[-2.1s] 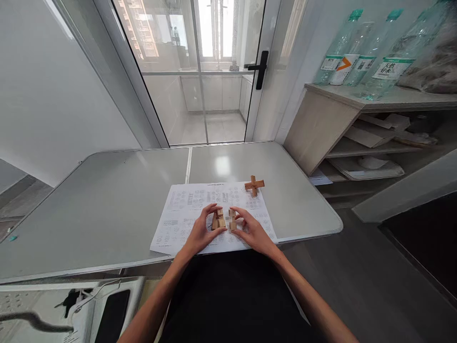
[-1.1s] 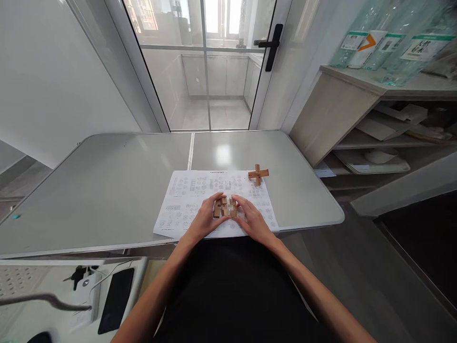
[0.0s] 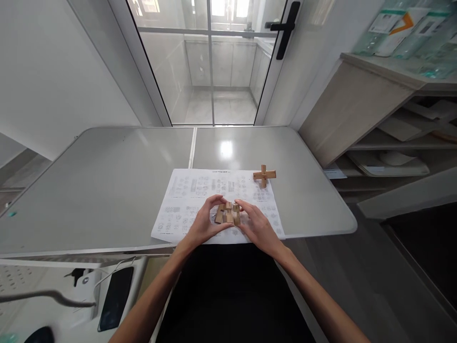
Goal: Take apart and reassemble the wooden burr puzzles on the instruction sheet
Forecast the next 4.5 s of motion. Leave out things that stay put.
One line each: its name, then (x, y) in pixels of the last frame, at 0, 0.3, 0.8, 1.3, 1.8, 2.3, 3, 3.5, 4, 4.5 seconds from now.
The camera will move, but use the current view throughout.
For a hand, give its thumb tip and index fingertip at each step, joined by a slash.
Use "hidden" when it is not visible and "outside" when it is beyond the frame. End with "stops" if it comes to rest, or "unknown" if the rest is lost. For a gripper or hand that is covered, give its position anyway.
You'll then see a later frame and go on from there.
light wooden burr puzzle: (230, 213) (235, 218) (244, 231) (240, 234) (232, 225) (203, 218) (229, 209) (241, 207) stops
left hand: (234, 225)/(225, 197) (234, 233)/(227, 200) (239, 239)/(236, 197) (235, 230)/(234, 202) (242, 220)/(244, 216) (207, 213)/(205, 212) (226, 202)/(226, 198) (242, 220)/(245, 190) (239, 214)/(248, 197) (240, 221)/(244, 198)
right hand: (240, 222)/(236, 201) (243, 227)/(234, 204) (249, 240)/(230, 220) (243, 245)/(230, 224) (234, 232)/(228, 211) (216, 222)/(219, 202) (242, 207)/(231, 205) (255, 202)/(240, 202) (258, 202)/(244, 199) (253, 205)/(239, 204)

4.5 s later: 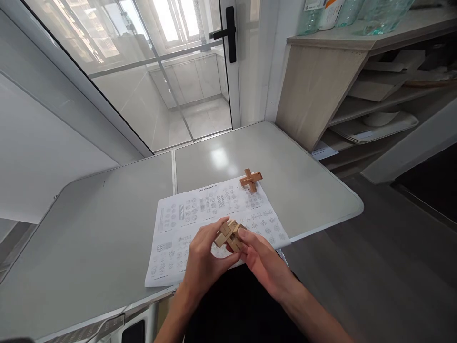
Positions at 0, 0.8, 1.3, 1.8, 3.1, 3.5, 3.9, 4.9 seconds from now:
light wooden burr puzzle: (231, 235) (234, 234) (232, 238) (235, 248) (234, 236) (248, 200) (250, 193) (251, 196)
left hand: (235, 245)/(231, 219) (239, 242)/(235, 218) (236, 248)/(235, 222) (239, 262)/(243, 233) (233, 262)/(222, 215) (168, 238)/(159, 223) stops
right hand: (240, 228)/(226, 229) (244, 225)/(229, 223) (238, 233)/(226, 232) (234, 253)/(227, 254) (240, 224)/(236, 238) (251, 202)/(247, 208) (252, 196)/(250, 202) (235, 227)/(236, 234)

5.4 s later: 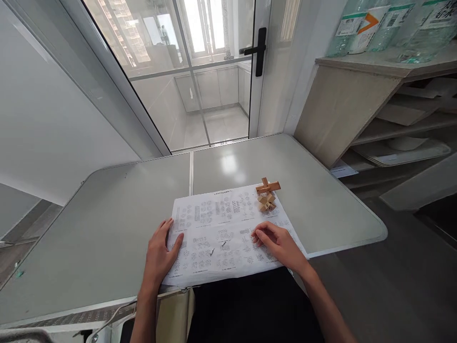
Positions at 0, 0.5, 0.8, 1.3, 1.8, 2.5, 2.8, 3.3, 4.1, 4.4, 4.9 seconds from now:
brown wooden cross puzzle: (268, 187) (268, 187) (268, 187) (268, 187) (268, 187) (237, 188) (226, 199) (210, 204) stops
left hand: (181, 234)/(174, 220) (181, 233)/(174, 220) (180, 233)/(174, 220) (180, 233)/(174, 220) (180, 233)/(174, 219) (235, 214)/(228, 178) (231, 217)/(226, 185) (214, 219)/(208, 193) (215, 219)/(210, 193) stops
right hand: (257, 230)/(255, 237) (255, 231)/(254, 238) (255, 231)/(254, 238) (255, 231)/(254, 238) (281, 194)/(281, 197) (247, 186)/(245, 188) (235, 196)/(233, 198) (217, 203)/(215, 206) (219, 203)/(217, 204) stops

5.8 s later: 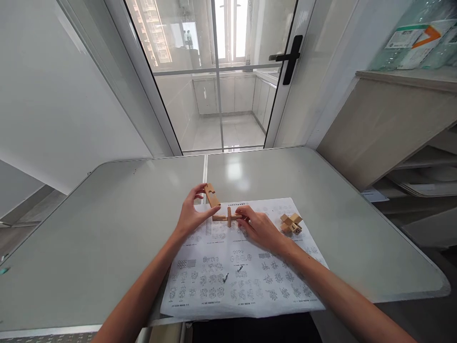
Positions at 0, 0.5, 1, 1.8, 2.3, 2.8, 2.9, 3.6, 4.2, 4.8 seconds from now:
flat notched wooden piece: (212, 196) (206, 203) (205, 200) (195, 206) stops
flat slotted wooden piece: (229, 216) (229, 217) (230, 215) (224, 211) (224, 219) (213, 213) (205, 208) (209, 201) (211, 203) (206, 208)
left hand: (219, 206)/(208, 185) (214, 210)/(203, 194) (212, 201)/(210, 190) (231, 221)/(226, 216) (217, 218)/(234, 215) (212, 205)/(223, 206) (204, 199)/(216, 202) (210, 198)/(211, 203) (217, 206)/(215, 199) (212, 214)/(214, 200)
right hand: (240, 220)/(237, 215) (240, 219)/(235, 215) (240, 218)/(237, 217) (241, 215)/(240, 214) (238, 216)/(239, 216) (239, 214)/(241, 213) (240, 212)/(242, 211) (241, 208)/(245, 210) (236, 216)/(239, 212) (235, 219)/(238, 215)

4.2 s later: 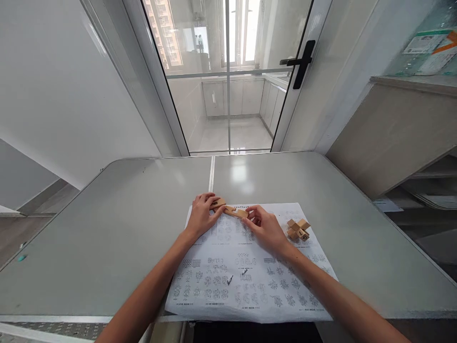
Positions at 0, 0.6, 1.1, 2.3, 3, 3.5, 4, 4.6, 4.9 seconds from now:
light wooden burr puzzle: (298, 230) (298, 230) (298, 230) (264, 218) (226, 207) (231, 210) stops
brown wooden cross puzzle: (236, 213) (234, 214) (221, 214) hidden hidden hidden hidden hidden hidden
flat slotted wooden piece: (218, 203) (213, 208) hidden (192, 211) stops
left hand: (224, 207)/(221, 199) (218, 214)/(220, 200) (215, 217)/(222, 197) (232, 216)/(233, 208) (231, 218)/(229, 203) (235, 222)/(232, 201) (236, 223)/(229, 203) stops
right hand: (243, 217)/(245, 214) (241, 220)/(244, 216) (237, 239)/(229, 228) (265, 226)/(263, 207) (232, 212)/(236, 208) (238, 212)/(234, 215) (237, 216)/(239, 215) (235, 213)/(235, 209) (237, 215)/(234, 202)

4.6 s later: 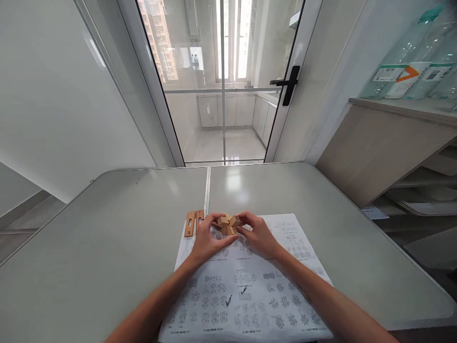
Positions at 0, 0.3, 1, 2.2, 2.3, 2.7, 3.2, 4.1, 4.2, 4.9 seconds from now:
right hand: (234, 226)/(233, 221) (236, 227)/(233, 214) (239, 223)/(229, 221) (242, 217)/(233, 225) (241, 221)/(230, 222) (236, 223)/(232, 219) (240, 217)/(230, 223) (236, 223)/(228, 223) (235, 223)/(228, 223) (230, 232)/(236, 217)

